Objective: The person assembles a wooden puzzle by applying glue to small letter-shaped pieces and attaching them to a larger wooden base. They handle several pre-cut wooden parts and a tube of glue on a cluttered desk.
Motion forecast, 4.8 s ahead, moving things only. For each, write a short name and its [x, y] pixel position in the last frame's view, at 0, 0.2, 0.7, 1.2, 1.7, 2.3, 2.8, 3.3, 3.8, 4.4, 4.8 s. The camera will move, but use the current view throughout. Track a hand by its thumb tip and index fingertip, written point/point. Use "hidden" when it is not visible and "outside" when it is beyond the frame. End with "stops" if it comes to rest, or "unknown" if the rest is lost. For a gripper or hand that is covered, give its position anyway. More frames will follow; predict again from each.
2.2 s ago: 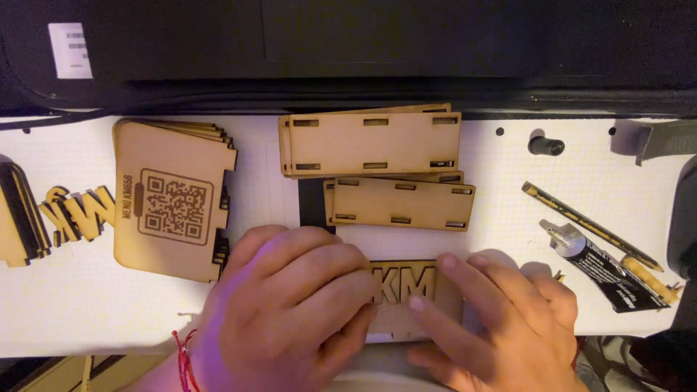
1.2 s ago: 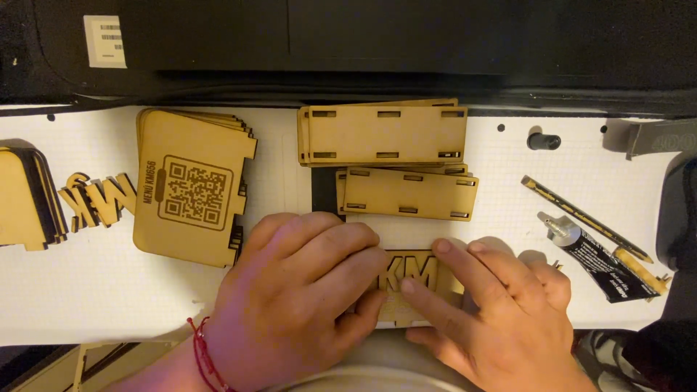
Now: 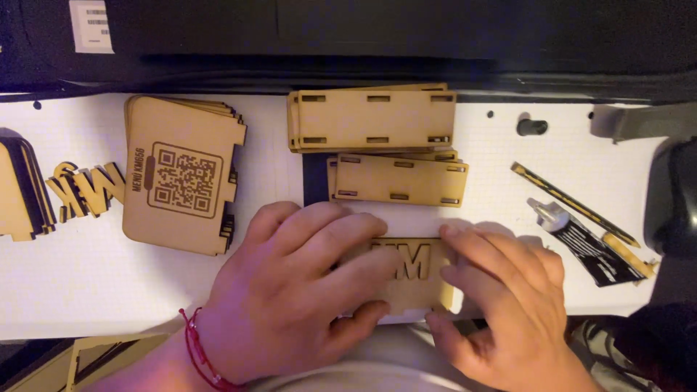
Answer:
left hand: [386, 295]/[393, 260] [386, 294]/[405, 265] [388, 328]/[409, 268] [376, 319]/[387, 294] [379, 324]/[394, 293] [383, 326]/[399, 287] [383, 326]/[399, 288] [385, 327]/[403, 285] [385, 327]/[400, 285] [386, 325]/[399, 287] [382, 325]/[394, 285]
right hand: [429, 312]/[447, 274] [430, 299]/[440, 258] [430, 308]/[444, 264] [434, 306]/[436, 273] [432, 311]/[434, 273] [434, 315]/[432, 285] [434, 309]/[432, 282] stops

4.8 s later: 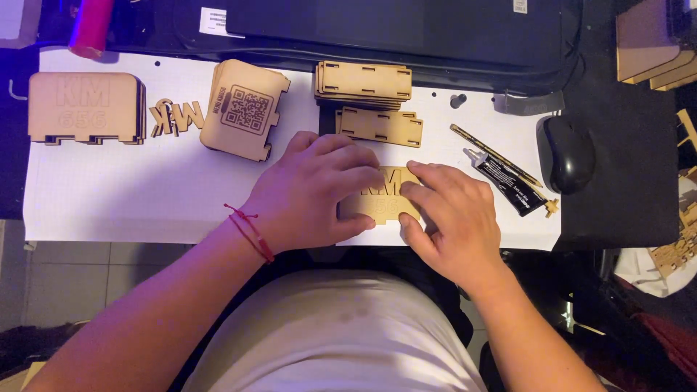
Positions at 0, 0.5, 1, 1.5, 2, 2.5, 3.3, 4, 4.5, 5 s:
left hand: [369, 222]/[377, 185] [368, 220]/[376, 189] [369, 220]/[376, 190] [369, 222]/[376, 185] [371, 226]/[379, 172] [363, 232]/[380, 160] [374, 250]/[380, 183] [369, 241]/[382, 173] [356, 222]/[363, 217] [301, 259]/[305, 256]
right hand: [405, 215]/[404, 192] [405, 214]/[404, 194] [404, 212]/[403, 194] [405, 215]/[404, 195] [395, 226]/[409, 190] [411, 218]/[419, 179] [407, 204]/[399, 185] [634, 222]/[606, 218] [519, 213]/[516, 196] [430, 286]/[430, 308]

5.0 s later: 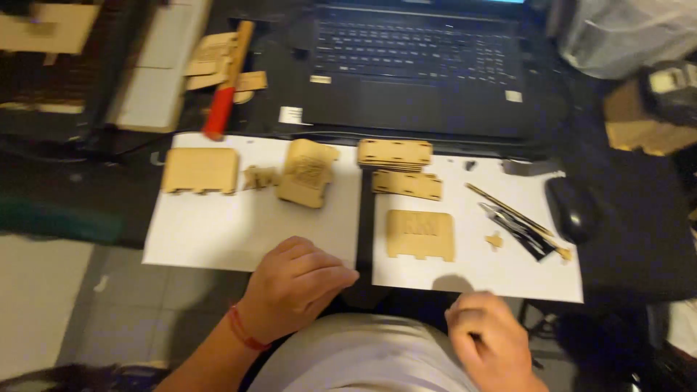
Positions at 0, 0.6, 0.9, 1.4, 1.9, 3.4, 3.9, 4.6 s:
wooden letter K: [253, 179] [253, 179] [253, 179] [253, 179] [239, 177] [257, 153] stops
left hand: [349, 278]/[353, 275] [245, 214]/[239, 208] [246, 195]/[247, 175] [227, 196]/[229, 172] [239, 192]/[246, 167] [247, 181]/[244, 177] [250, 213]/[260, 211] [433, 306]/[433, 297]
right hand: [455, 316]/[456, 337] [415, 350]/[435, 357] [426, 346]/[433, 347] [507, 262]/[503, 238] [512, 264]/[511, 241] [481, 315]/[475, 287] [473, 318]/[467, 301] [446, 303]/[443, 302]

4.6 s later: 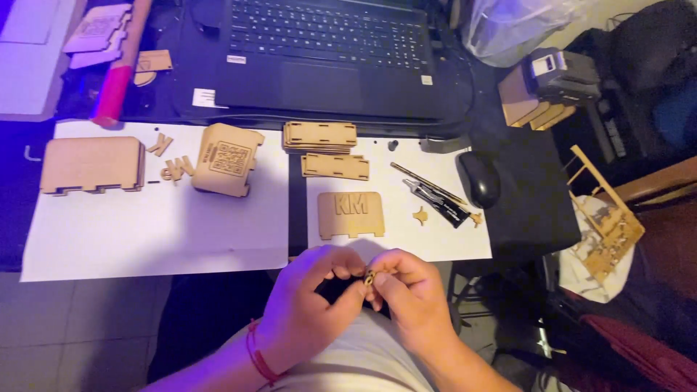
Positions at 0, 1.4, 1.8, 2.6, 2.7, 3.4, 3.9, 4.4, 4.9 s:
black glue tube: [440, 203] [428, 253] [424, 257] [424, 260] [424, 259] [438, 263] [453, 319] [459, 331] [479, 316]
small wooden number 6: [369, 279] [373, 258] [372, 262] [376, 263] [376, 263] [374, 261] [372, 266] [376, 275] [382, 286]
left hand: [360, 281]/[359, 272] [369, 268]/[374, 250] [369, 269]/[373, 253] [374, 270]/[378, 253] [374, 271]/[378, 254] [371, 272]/[377, 249] [371, 281]/[376, 255] [374, 290]/[383, 268] [381, 294]/[382, 275]
right hand: [374, 278]/[371, 277] [428, 266]/[429, 236] [424, 267]/[427, 237] [423, 272]/[429, 240] [423, 271]/[429, 240] [439, 273]/[428, 244] [480, 325]/[474, 331] [482, 349]/[482, 329] [490, 341]/[500, 307]

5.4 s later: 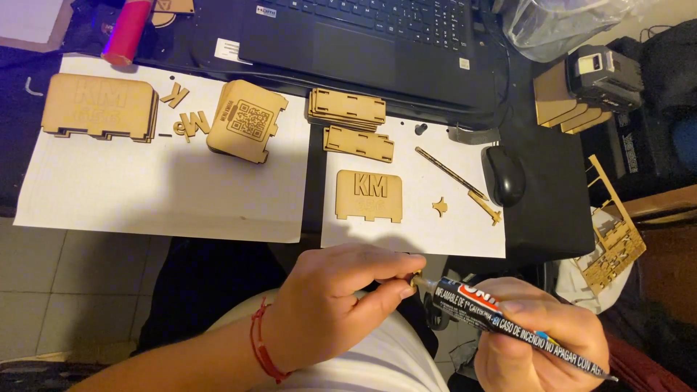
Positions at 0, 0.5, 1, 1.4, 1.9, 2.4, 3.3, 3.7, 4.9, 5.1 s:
black glue tube: [503, 323] [508, 313] [513, 308] [522, 313] [510, 335] [515, 328] [507, 326] [551, 332] [561, 249] [563, 238]
small wooden number 6: [414, 278] [414, 278] [412, 278] [414, 279] [415, 278] [414, 278] [413, 274] [405, 264] [239, 174] hidden
left hand: [408, 285]/[418, 265] [411, 289]/[414, 264] [410, 286]/[414, 262] [412, 292]/[419, 263] [413, 288]/[418, 265] [411, 290]/[421, 260] [407, 284]/[417, 257] [402, 279]/[415, 246] [246, 182]/[246, 163] [337, 218]/[347, 207]
right hand: [513, 336]/[514, 308] [515, 329]/[517, 302] [518, 319]/[522, 300] [526, 327]/[530, 303] [509, 343]/[520, 321] [512, 333]/[524, 310] [499, 331]/[516, 310] [572, 368]/[579, 329] [675, 255]/[653, 239] [589, 247]/[575, 237]

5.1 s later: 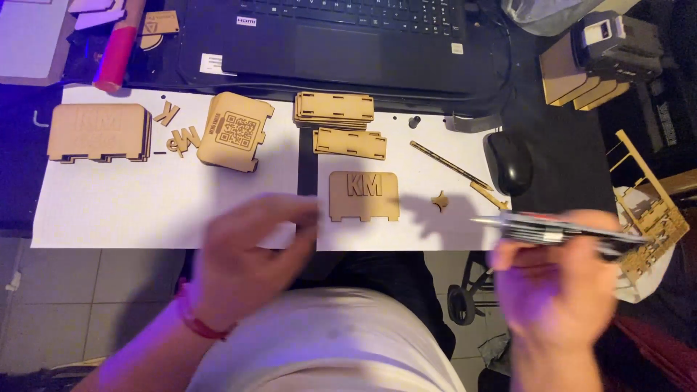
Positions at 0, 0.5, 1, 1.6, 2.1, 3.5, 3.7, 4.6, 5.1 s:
black glue tube: [555, 231] [632, 202] [488, 172] [471, 178] [491, 231] [431, 172] stops
small wooden number 6: hidden hidden hidden [343, 201] [360, 219] hidden hidden hidden [350, 194]
left hand: [311, 224]/[319, 213] [356, 222]/[372, 207] [336, 220]/[349, 208] [340, 210]/[350, 196] [357, 235]/[369, 206] [352, 204]/[345, 208] [355, 209]/[346, 205] [349, 201]/[348, 199] [345, 199]/[349, 189]
right hand: [583, 239]/[570, 229] [638, 210]/[609, 203] [505, 176]/[481, 182] [476, 180]/[471, 183] [505, 224]/[483, 226] [446, 172]/[435, 170] [446, 173]/[434, 171] [450, 180]/[438, 176] [446, 174]/[437, 171]

